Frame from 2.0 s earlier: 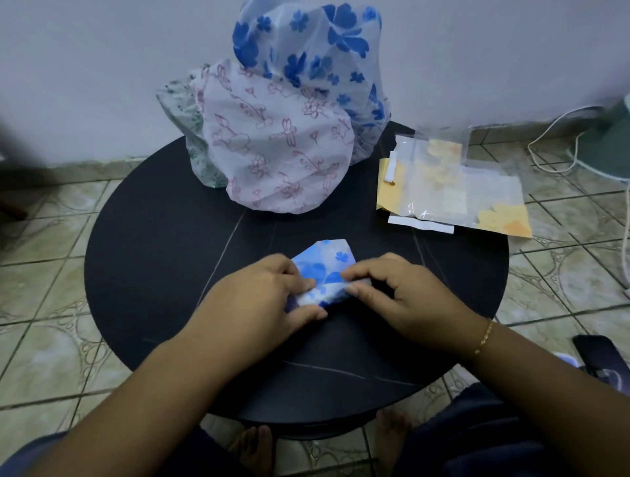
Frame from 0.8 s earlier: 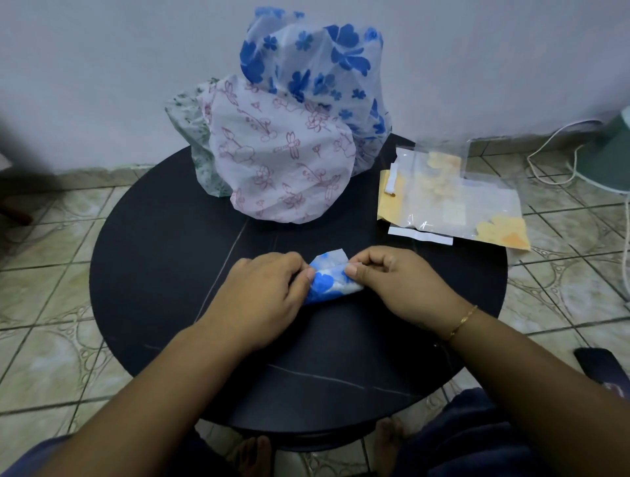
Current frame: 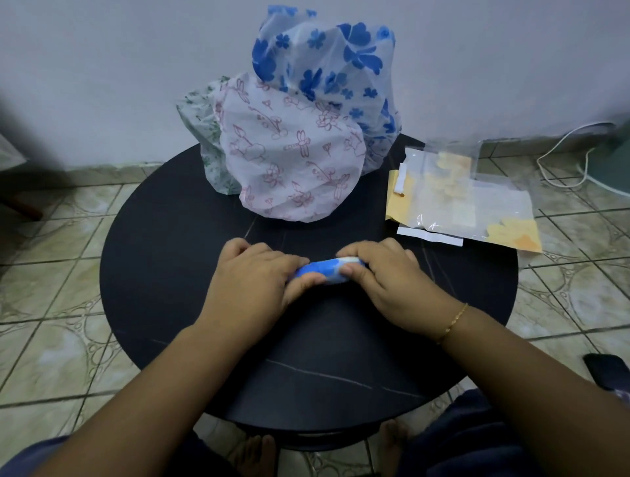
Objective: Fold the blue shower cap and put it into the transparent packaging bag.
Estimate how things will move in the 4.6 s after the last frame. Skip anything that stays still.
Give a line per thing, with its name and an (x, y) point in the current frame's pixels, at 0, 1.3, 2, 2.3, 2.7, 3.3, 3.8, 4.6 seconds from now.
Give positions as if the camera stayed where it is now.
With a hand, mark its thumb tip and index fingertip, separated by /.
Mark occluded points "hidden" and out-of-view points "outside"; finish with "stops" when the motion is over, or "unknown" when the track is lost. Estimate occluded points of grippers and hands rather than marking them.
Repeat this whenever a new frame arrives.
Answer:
folded blue floral shower cap: (323, 270) (304, 276) (319, 265) (319, 271) (321, 276) (306, 283) (297, 287) (309, 287)
left hand: (321, 272)/(304, 269) (286, 301)/(293, 242) (314, 271)/(308, 256) (315, 275)/(312, 263) (323, 280)/(326, 266) (302, 296)/(314, 278) (305, 325)/(308, 286) (284, 326)/(304, 328)
right hand: (339, 260)/(329, 254) (337, 282)/(317, 248) (327, 279)/(318, 231) (330, 281)/(319, 243) (334, 285)/(318, 250) (361, 299)/(333, 284) (322, 324)/(336, 294) (324, 302)/(323, 285)

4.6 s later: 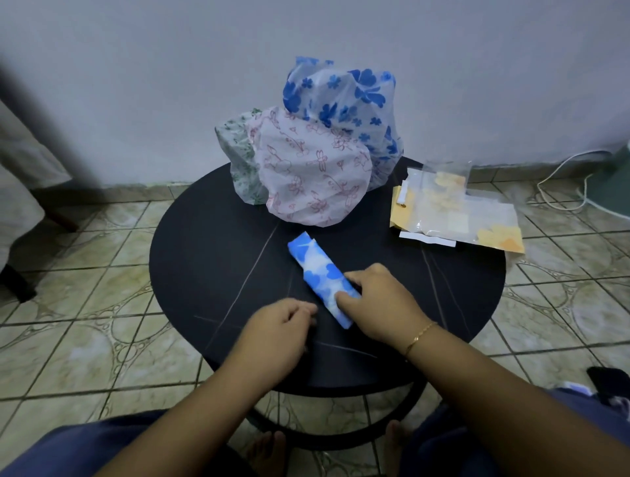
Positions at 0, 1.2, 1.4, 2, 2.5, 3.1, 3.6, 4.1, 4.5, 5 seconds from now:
folded blue floral shower cap: (324, 278) (416, 240) (434, 227) (564, 224) (553, 222) (526, 217) (473, 220) (413, 241) (413, 241) (407, 234)
transparent bag with white header: (453, 208) (453, 208) (453, 208) (453, 208) (453, 208) (449, 214) (383, 272) (336, 290) (305, 281) (287, 272)
left hand: (304, 303)/(321, 306) (421, 269)/(423, 272) (439, 254)/(439, 261) (492, 231)/(488, 228) (431, 213)/(403, 201) (434, 225)/(400, 198) (361, 281)/(361, 260) (320, 262)/(320, 239) (355, 315)/(328, 269) (330, 294)/(292, 257)
right hand: (337, 289)/(336, 278) (413, 291)/(410, 271) (432, 286)/(424, 287) (529, 244)/(533, 252) (524, 241)/(526, 245) (500, 237)/(501, 241) (450, 255)/(448, 245) (386, 275)/(386, 275) (386, 262)/(382, 260) (381, 259)/(378, 257)

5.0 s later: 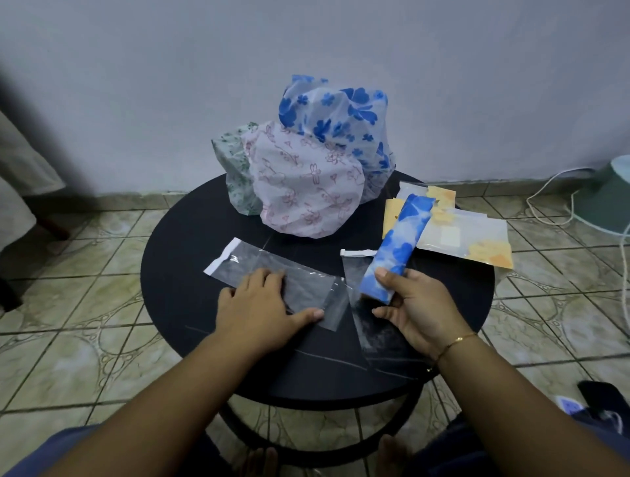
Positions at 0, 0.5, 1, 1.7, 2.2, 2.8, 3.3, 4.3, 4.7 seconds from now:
folded blue floral shower cap: (398, 247) (378, 236) (399, 214) (367, 248) (339, 302) (343, 293) (348, 287) (336, 240) (305, 284)
transparent bag with white header: (280, 283) (207, 306) (206, 305) (238, 301) (231, 321) (247, 322) (227, 273) (227, 291) (231, 273)
left hand: (322, 305)/(285, 268) (285, 294)/(295, 264) (256, 305)/(264, 251) (255, 328)/(255, 326) (256, 329)/(248, 336) (279, 346)/(234, 279) (276, 335)/(227, 255) (229, 333)/(238, 308) (239, 320)/(243, 311)
right hand: (373, 271)/(370, 269) (360, 272)/(363, 256) (369, 259)/(374, 242) (325, 289)/(333, 269) (291, 322)/(294, 310) (303, 314)/(294, 304) (315, 313)/(304, 302) (295, 274)/(298, 258) (271, 303)/(272, 287)

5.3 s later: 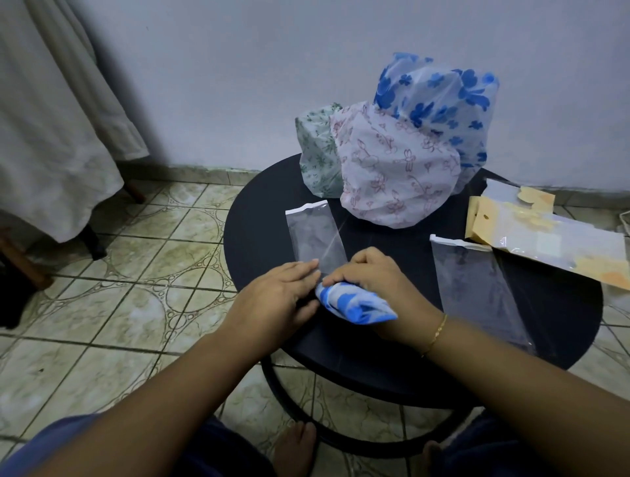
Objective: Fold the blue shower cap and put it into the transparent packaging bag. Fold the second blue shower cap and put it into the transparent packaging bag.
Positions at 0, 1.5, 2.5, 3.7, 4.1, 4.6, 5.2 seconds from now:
folded blue floral shower cap: (354, 303) (331, 273) (289, 230) (277, 202) stops
transparent bag with white header: (317, 246) (315, 244) (288, 235) (278, 210) stops
transparent bag with white header: (478, 294) (478, 294) (478, 294) (474, 294) (458, 297) (518, 231) (514, 219)
left hand: (318, 304)/(315, 284) (324, 296)/(323, 272) (295, 276)/(304, 262) (423, 282)/(425, 265) (453, 284)/(468, 286) (479, 258)/(461, 231) (411, 204)/(414, 186)
right hand: (330, 305)/(313, 284) (346, 300)/(326, 286) (307, 266)/(299, 246) (503, 266)/(505, 283) (481, 284)/(475, 267) (546, 226)/(545, 209) (473, 142)/(506, 122)

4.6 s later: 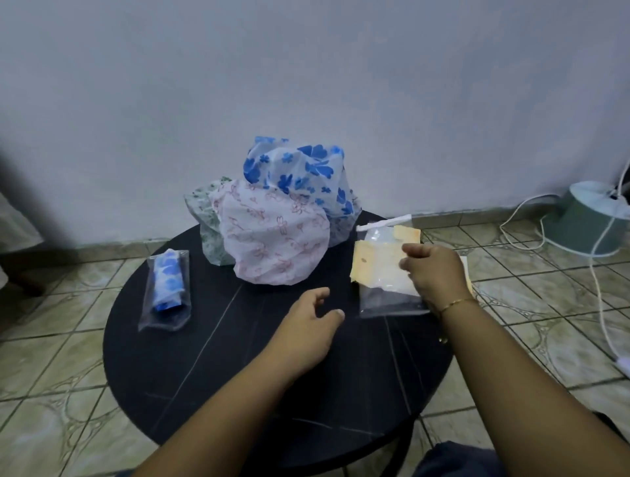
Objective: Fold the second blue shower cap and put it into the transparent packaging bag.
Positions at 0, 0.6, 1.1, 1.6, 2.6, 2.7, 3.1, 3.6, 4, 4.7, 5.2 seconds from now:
blue floral shower cap: (300, 172) (300, 172) (306, 166) (345, 151) (321, 311) (307, 343) (277, 346) (277, 348) (290, 349) (306, 363) (304, 366)
left hand: (342, 306)/(330, 282) (280, 266)/(281, 250) (274, 274)/(274, 237) (275, 273)/(268, 242) (230, 258)/(233, 285) (231, 282)/(222, 309) (196, 299)/(198, 331) (197, 361)/(199, 357) (185, 360)/(183, 363) (213, 386)/(172, 412) (246, 324)/(233, 341)
right hand: (401, 264)/(400, 248) (326, 204)/(352, 183) (343, 169)/(343, 167) (426, 142)/(425, 139) (389, 206)/(403, 192) (369, 240)/(382, 232) (383, 282)/(380, 324) (345, 328)/(342, 342) (376, 336)/(373, 343) (417, 311)/(399, 316) (390, 409)/(402, 445)

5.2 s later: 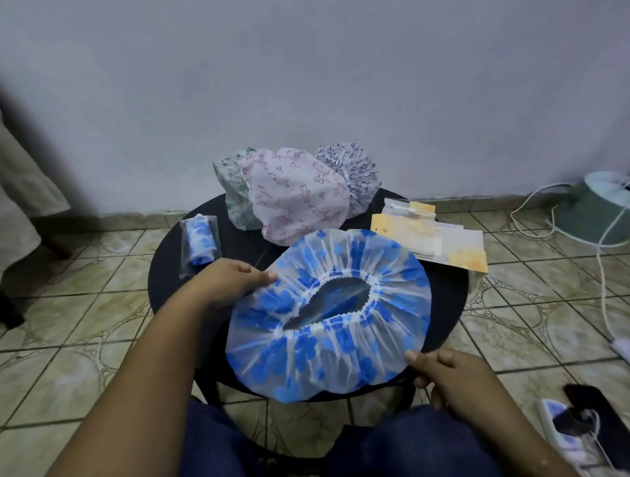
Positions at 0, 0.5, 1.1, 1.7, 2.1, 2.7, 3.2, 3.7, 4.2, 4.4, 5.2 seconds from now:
blue floral shower cap: (330, 313) (315, 328) (322, 308) (314, 332) (324, 346) (328, 329) (311, 336) (309, 366) (312, 372) (317, 359) (299, 338)
left hand: (278, 275)/(266, 291) (259, 271)/(247, 303) (229, 289)/(218, 305) (267, 289)/(247, 253) (281, 272)/(245, 299) (264, 263)/(257, 279) (221, 286)/(225, 269) (246, 274)/(238, 294) (266, 273)/(265, 300) (255, 275)/(255, 287) (227, 266)/(224, 282)
right hand: (405, 350)/(414, 378) (393, 318)/(408, 355) (420, 310)/(422, 322) (395, 308)/(400, 332) (391, 315)/(404, 289) (406, 302)/(406, 297) (413, 283)/(411, 292) (379, 293)/(378, 295) (371, 281)/(364, 271) (381, 277)/(380, 268) (394, 299)/(402, 323)

